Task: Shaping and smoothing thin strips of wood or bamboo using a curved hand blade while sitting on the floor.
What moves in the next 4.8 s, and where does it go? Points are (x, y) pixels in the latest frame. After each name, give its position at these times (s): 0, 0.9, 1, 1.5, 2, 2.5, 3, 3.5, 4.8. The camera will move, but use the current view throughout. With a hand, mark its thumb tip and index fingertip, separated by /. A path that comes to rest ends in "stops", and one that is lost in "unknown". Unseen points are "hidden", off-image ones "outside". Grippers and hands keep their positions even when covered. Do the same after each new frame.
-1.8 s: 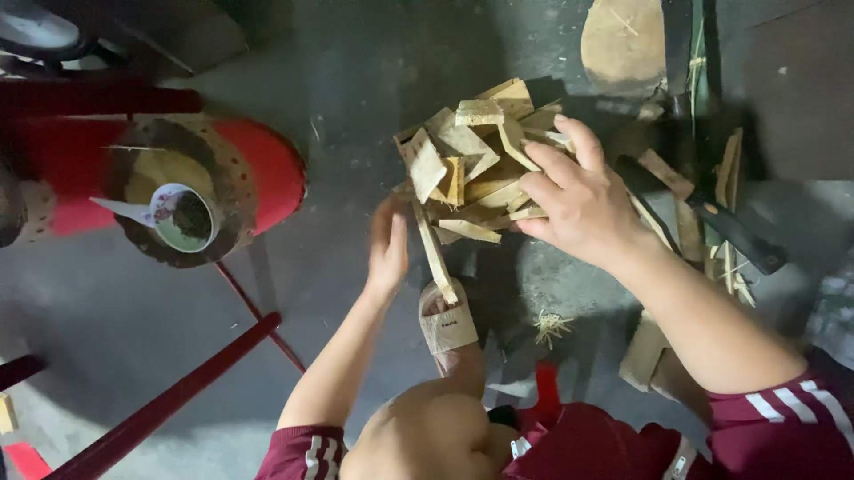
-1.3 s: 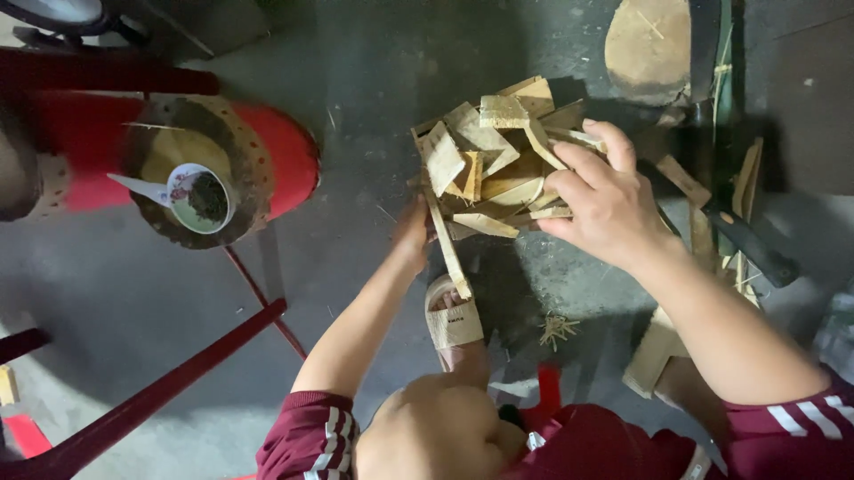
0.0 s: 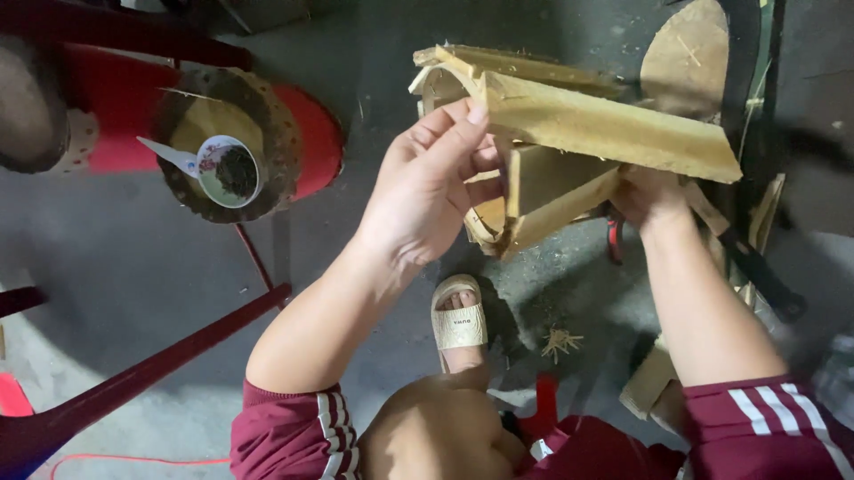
round wooden slat drum frame: (560, 144) (498, 105) (502, 109) (484, 132) (486, 136) (545, 108) (553, 94) (517, 70) (430, 95)
left hand: (473, 112)/(493, 109) (462, 97)/(480, 71) (473, 102)/(492, 84) (519, 129)/(526, 84) (524, 129)/(539, 83) (471, 167)/(412, 107) (462, 149)/(430, 68) (427, 115)/(396, 21) (364, 66)/(367, 6)
right hand: (614, 136)/(596, 107) (646, 145)/(656, 118) (599, 176)/(638, 98) (550, 149)/(571, 67) (578, 145)/(591, 65) (640, 101)/(655, 26) (650, 103)/(658, 21) (618, 70)/outside (473, 141)/(496, 101)

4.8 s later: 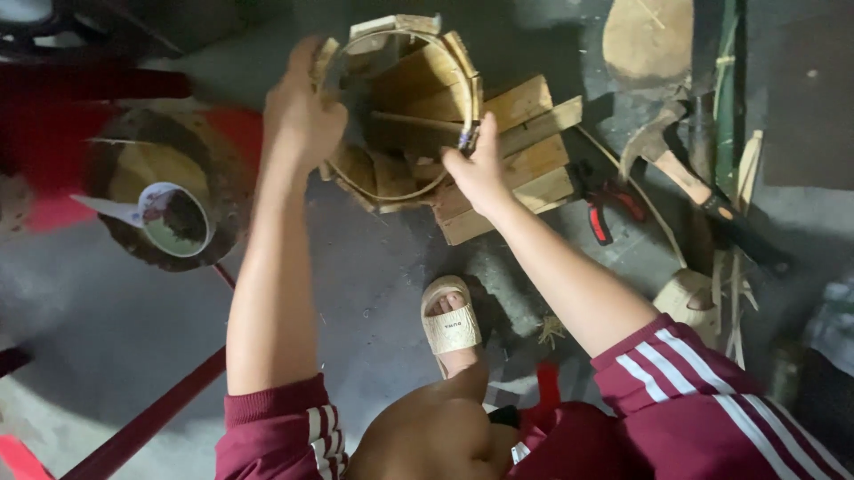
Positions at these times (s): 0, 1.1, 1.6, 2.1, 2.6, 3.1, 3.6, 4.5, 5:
round wooden slat drum frame: (398, 115) (382, 103) (392, 126) stops
long thin bamboo strip: (643, 200) (622, 119) (671, 199) (499, 231) (471, 299) (536, 368) (570, 385) (568, 382) (563, 343)
left hand: (324, 101)/(317, 37) (319, 116)/(270, 50) (338, 147)/(301, 92) (401, 190)/(473, 180) (103, 315)/(156, 336) (185, 333)/(263, 368) (421, 281)/(416, 337) (486, 301)/(464, 356) (222, 325)/(299, 351)
right hand: (449, 154)/(467, 109) (640, 134)/(642, 131) (668, 139)/(666, 132) (501, 196)/(491, 182) (777, 169)/(711, 161) (790, 165)/(783, 169) (613, 246)/(628, 253) (601, 289)/(627, 297) unknown

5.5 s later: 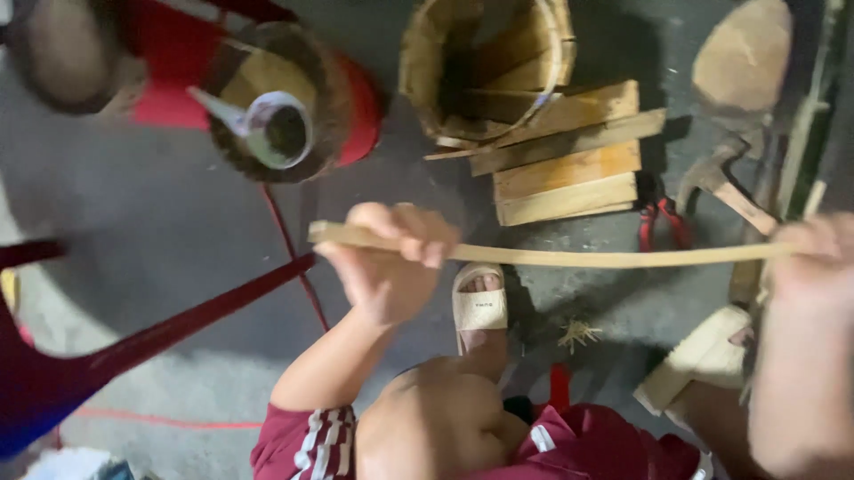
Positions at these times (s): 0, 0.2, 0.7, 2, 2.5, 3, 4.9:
long thin bamboo strip: (587, 260) (515, 258) (471, 267) (636, 259) (656, 259) (638, 238) (567, 233)
left hand: (321, 245)/(392, 243) (262, 245)/(283, 206) (230, 347)/(279, 329) (469, 260)/(448, 251) (522, 276)/(501, 272) (523, 284)/(501, 278) (470, 243)/(474, 249)
right hand: outside/(853, 256) (809, 230)/(764, 234) (643, 234)/(619, 244) unknown

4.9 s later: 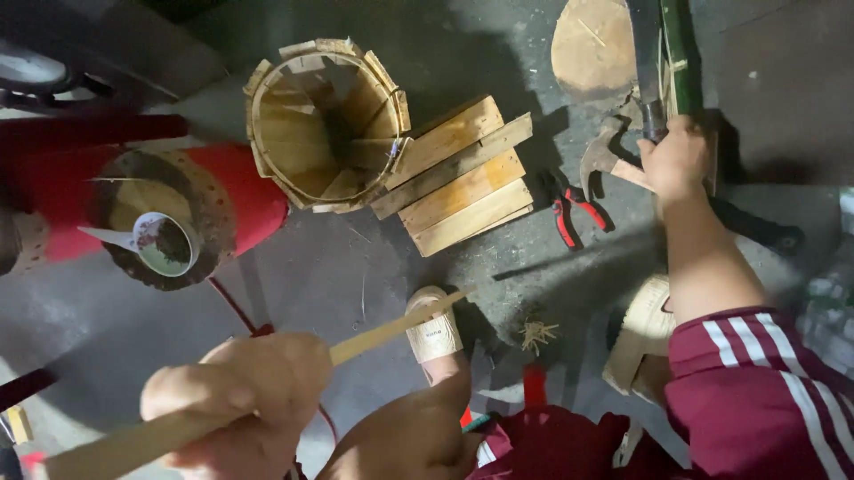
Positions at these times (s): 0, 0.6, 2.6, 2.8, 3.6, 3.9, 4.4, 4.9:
long thin bamboo strip: (340, 353) (354, 344) (382, 372) (380, 427) outside outside outside outside
claw hammer with black grip: (683, 196) (683, 189) (571, 192) stops
curved billhook blade with long handle: (654, 117) (654, 117) hidden hidden outside hidden hidden outside
left hand: (177, 444)/(238, 410) (257, 434)/(307, 396) (351, 434)/(376, 416) outside/(391, 424) outside outside outside outside
right hand: (643, 141)/(671, 127) (620, 166)/(638, 157) unknown

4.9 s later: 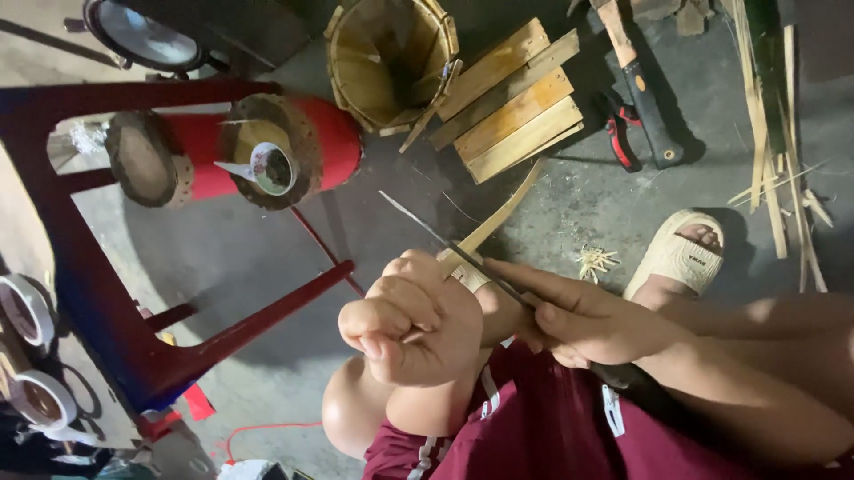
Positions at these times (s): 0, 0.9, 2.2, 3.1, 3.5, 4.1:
long thin bamboo strip: (456, 256) (480, 224) (473, 202) (456, 213) (449, 205) (448, 256)
curved billhook blade with long handle: (523, 299) (525, 266) (532, 226) (520, 233) (530, 225) (554, 211)
left hand: (365, 346)/(402, 335) (385, 331)/(416, 325) (371, 305)/(402, 305) (361, 302)/(390, 303) (348, 272)/(374, 268) (337, 323)/(393, 280)
right hand: (548, 301)/(494, 266) (542, 290)/(498, 246) (532, 243)/(504, 207) (525, 250)/(506, 229) (528, 234)/(510, 216) (550, 197)/(551, 232)

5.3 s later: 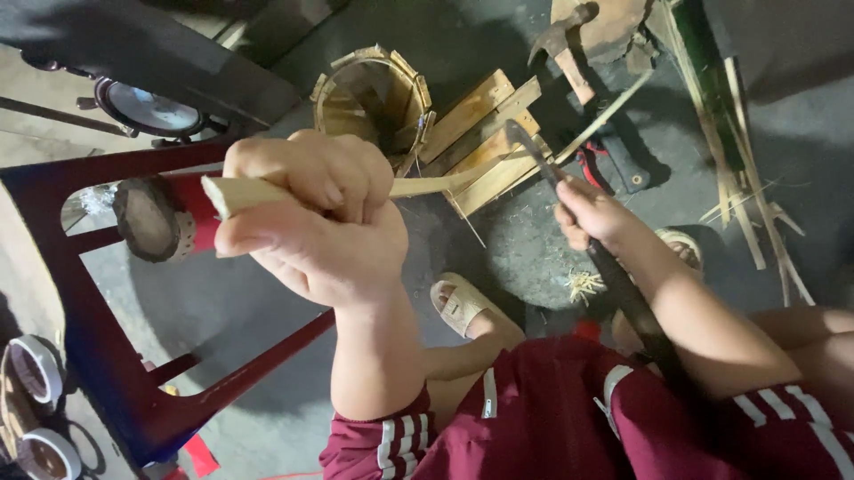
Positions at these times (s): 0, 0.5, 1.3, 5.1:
long thin bamboo strip: (407, 187) (397, 188) (398, 211) (415, 247)
curved billhook blade with long handle: (574, 207) (599, 223) (488, 235) (472, 281)
left hand: (225, 253)/(321, 202) (212, 273)/(304, 219) (251, 317)/(338, 245) (312, 452)/(347, 335)
right hand: (563, 184)/(555, 191) (591, 202)/(580, 212) (500, 226)/(446, 198) (504, 320)/(461, 323)

